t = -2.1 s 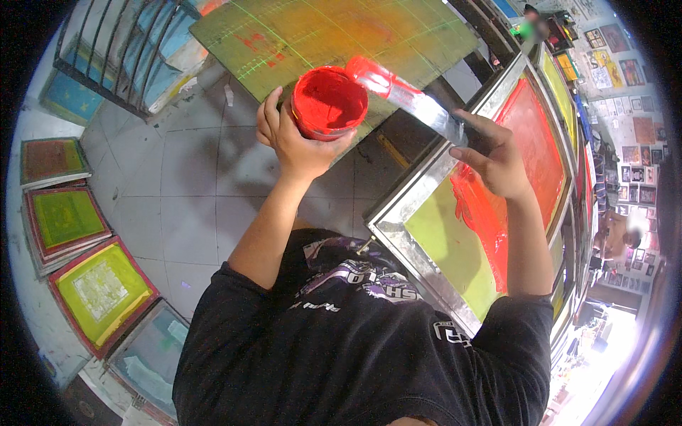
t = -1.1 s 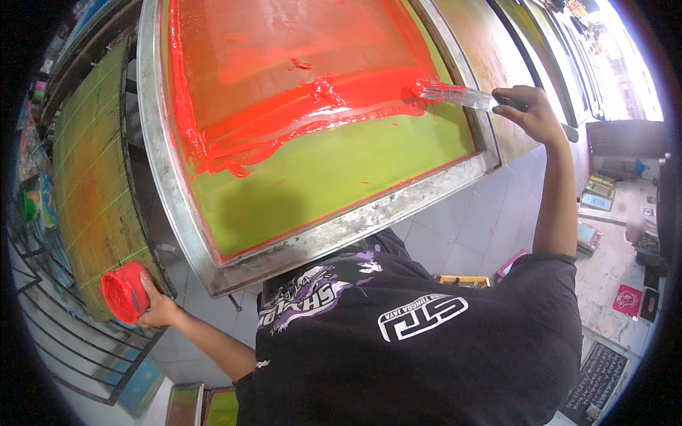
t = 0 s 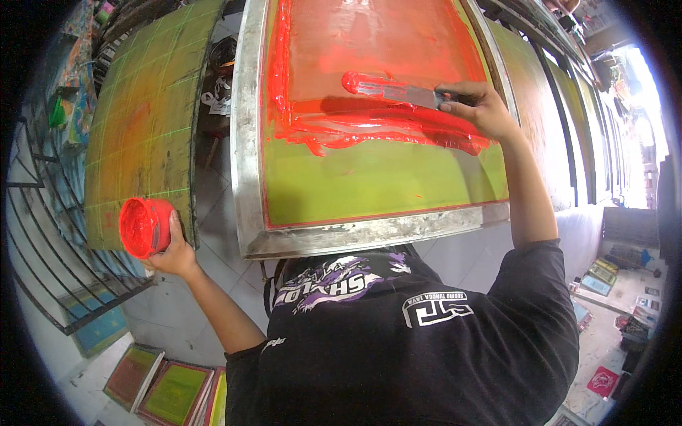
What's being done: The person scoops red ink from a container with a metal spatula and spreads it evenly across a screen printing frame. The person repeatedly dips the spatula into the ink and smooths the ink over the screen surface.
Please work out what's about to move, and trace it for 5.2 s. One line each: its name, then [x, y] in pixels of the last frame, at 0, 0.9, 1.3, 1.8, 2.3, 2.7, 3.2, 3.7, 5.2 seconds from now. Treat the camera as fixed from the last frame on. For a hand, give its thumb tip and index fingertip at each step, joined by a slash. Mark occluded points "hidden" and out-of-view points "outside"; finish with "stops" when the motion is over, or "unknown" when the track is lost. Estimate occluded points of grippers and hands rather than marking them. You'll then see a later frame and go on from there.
red ink container: [146, 228] [143, 231] [144, 226] [149, 225] [161, 217] [169, 200] [169, 194] [169, 192] [169, 188]
long metal spatula: [426, 98] [498, 130] [442, 116] [437, 85] [296, 47] [174, 119] [171, 128] [185, 118] [211, 153]
left hand: [170, 211]/[142, 222] [168, 215]/[146, 223] [167, 210]/[141, 220] [174, 211]/[143, 223] [196, 206]/[151, 220] [199, 198]/[149, 224] [200, 195]/[153, 217] [202, 195]/[154, 216] [199, 189]/[155, 203]
right hand: [442, 107]/[436, 91] [505, 138]/[504, 122] [455, 121]/[451, 105] [455, 97]/[447, 84] [335, 46]/[315, 36] [191, 98]/[164, 97] [183, 99]/[160, 122] [197, 101]/[178, 107] [253, 147]/[204, 157]

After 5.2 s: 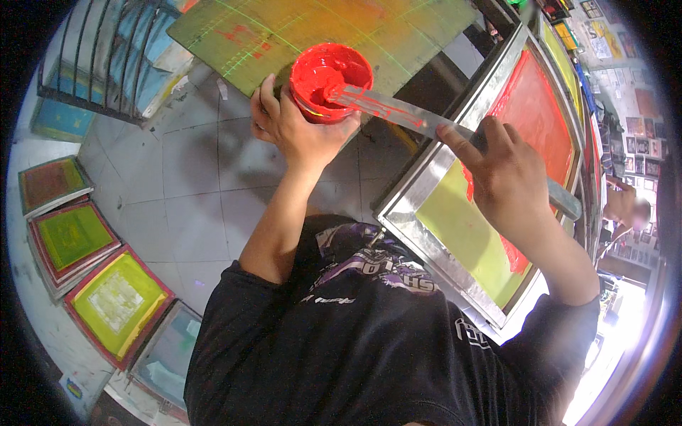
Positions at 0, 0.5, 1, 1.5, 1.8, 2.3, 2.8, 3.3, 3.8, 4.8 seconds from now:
long metal spatula: [448, 130] [483, 123] [495, 73] [466, 113] [452, 135] [465, 148] [438, 114] [411, 134] [426, 163] [435, 142]
right hand: [480, 167]/[443, 127] [516, 142]/[477, 116] [534, 74]/[491, 66] [478, 120]/[460, 106] [467, 146]/[455, 139] [485, 159]/[470, 152] [469, 155]/[457, 122] [434, 173]/[418, 141] [450, 202]/[431, 168] [444, 159]/[431, 144]

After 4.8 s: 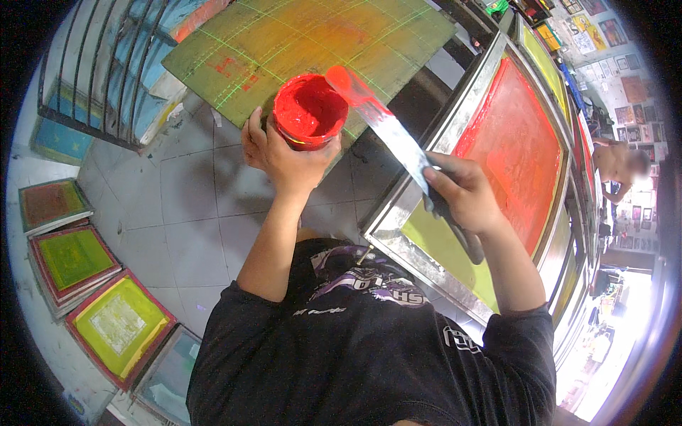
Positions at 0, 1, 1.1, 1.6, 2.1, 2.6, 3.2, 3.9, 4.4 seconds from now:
long metal spatula: [415, 161] [413, 199] [419, 201] [414, 196] [417, 191] [404, 204] [394, 215] stops
left hand: [335, 134]/[287, 102] [329, 136]/[279, 105] [328, 137]/[280, 105] [333, 137]/[285, 105] [329, 137]/[277, 106] [320, 139]/[278, 107] [323, 138]/[279, 107] stops
right hand: [424, 176]/[411, 163] [423, 214]/[414, 199] [430, 216]/[421, 201] [423, 206]/[413, 194] [427, 214]/[423, 200] [414, 220]/[410, 203] [405, 231]/[400, 213] stops

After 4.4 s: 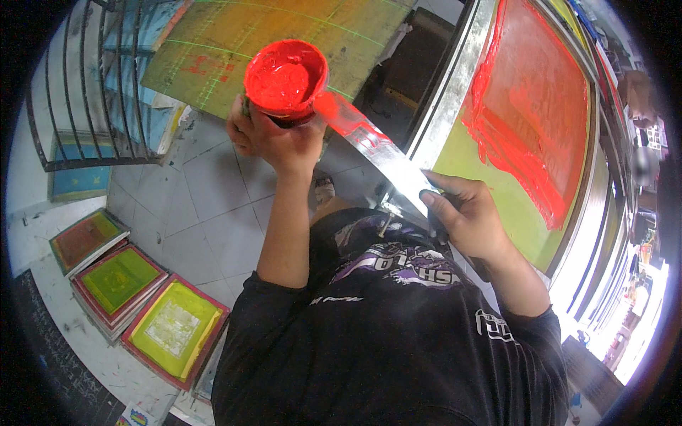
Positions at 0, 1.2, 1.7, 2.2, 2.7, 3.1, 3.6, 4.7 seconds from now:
red ink container: [286, 82] [295, 82] [295, 81] [296, 80] [296, 81] [296, 80] [293, 80] [241, 88]
long metal spatula: [407, 179] [379, 104] [412, 129] [452, 127] [388, 112] [403, 138] [437, 155] [582, 213]
left hand: [324, 106]/[264, 88] [329, 102]/[265, 85] [325, 102]/[265, 86] [326, 100]/[264, 88] [328, 99]/[265, 85] [326, 102]/[265, 89] [326, 100]/[262, 89] [287, 97]/[224, 84]
right hand: [424, 198]/[416, 178] [413, 143]/[388, 108] [451, 167]/[421, 136] [499, 165]/[465, 125] [400, 125]/[388, 116] [413, 149]/[406, 152] [452, 174]/[439, 168] [580, 229]/[582, 215]

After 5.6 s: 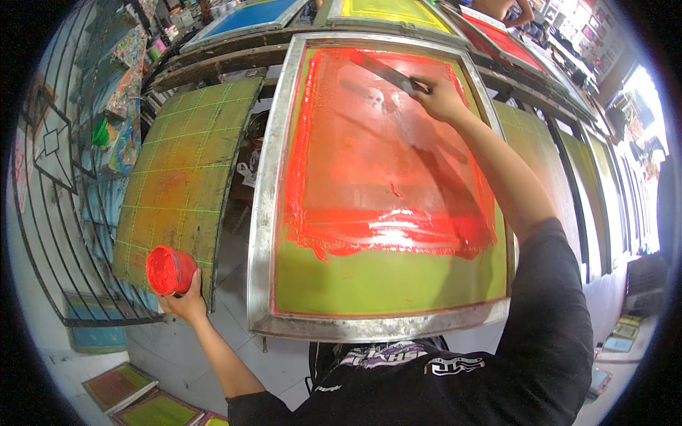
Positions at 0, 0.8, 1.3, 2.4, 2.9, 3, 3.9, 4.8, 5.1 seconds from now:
red ink container: [170, 271] [171, 282] [170, 281] [168, 267] [170, 266] [170, 265] [181, 263] [202, 248] [202, 247]
long metal spatula: [396, 79] [358, 55] [352, 68] [362, 177] [375, 176] [377, 174] [395, 173] [231, 182] [220, 205]
left hand: [195, 271]/[160, 276] [195, 284]/[159, 285] [195, 283]/[164, 281] [195, 268]/[160, 272] [196, 266]/[157, 272] [197, 266]/[157, 272] [208, 270]/[167, 269] [226, 265]/[188, 260] [226, 263]/[187, 257]
right hand: [411, 93]/[410, 80] [368, 61]/[363, 50] [365, 73]/[357, 64] [380, 172]/[364, 168] [396, 179]/[378, 172] [396, 178]/[379, 170] [408, 184]/[393, 172] [250, 185]/[228, 168] [244, 196]/[215, 202]

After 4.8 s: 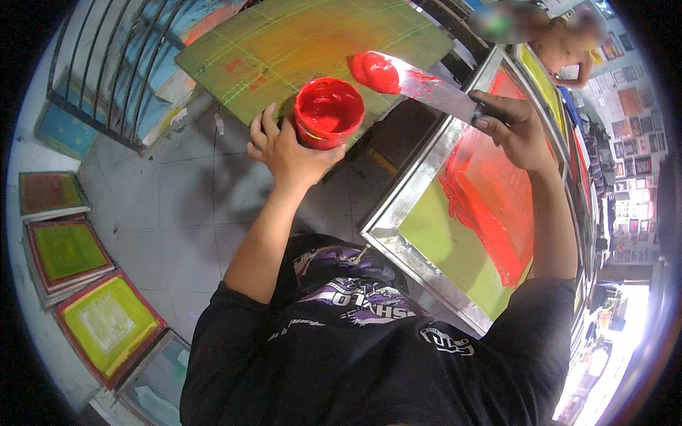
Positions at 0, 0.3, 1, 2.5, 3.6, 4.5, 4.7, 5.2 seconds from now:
red ink container: [327, 113] [333, 113] [333, 116] [333, 117] [308, 155] [326, 133] stops
long metal spatula: [458, 104] [434, 108] [414, 130] [402, 148] [369, 217] [373, 214] [372, 210] [380, 211]
left hand: [336, 147]/[300, 111] [341, 146]/[304, 108] [340, 149]/[304, 111] [345, 149]/[303, 108] [334, 185]/[284, 140] [345, 164]/[302, 119] [346, 166]/[306, 119] [344, 165]/[310, 118]
right hand: [475, 124]/[468, 96] [459, 123]/[446, 105] [441, 148]/[424, 129] [419, 170]/[418, 143] [374, 245]/[370, 224] [380, 236]/[356, 224] [385, 233]/[359, 221] [369, 246]/[390, 206]

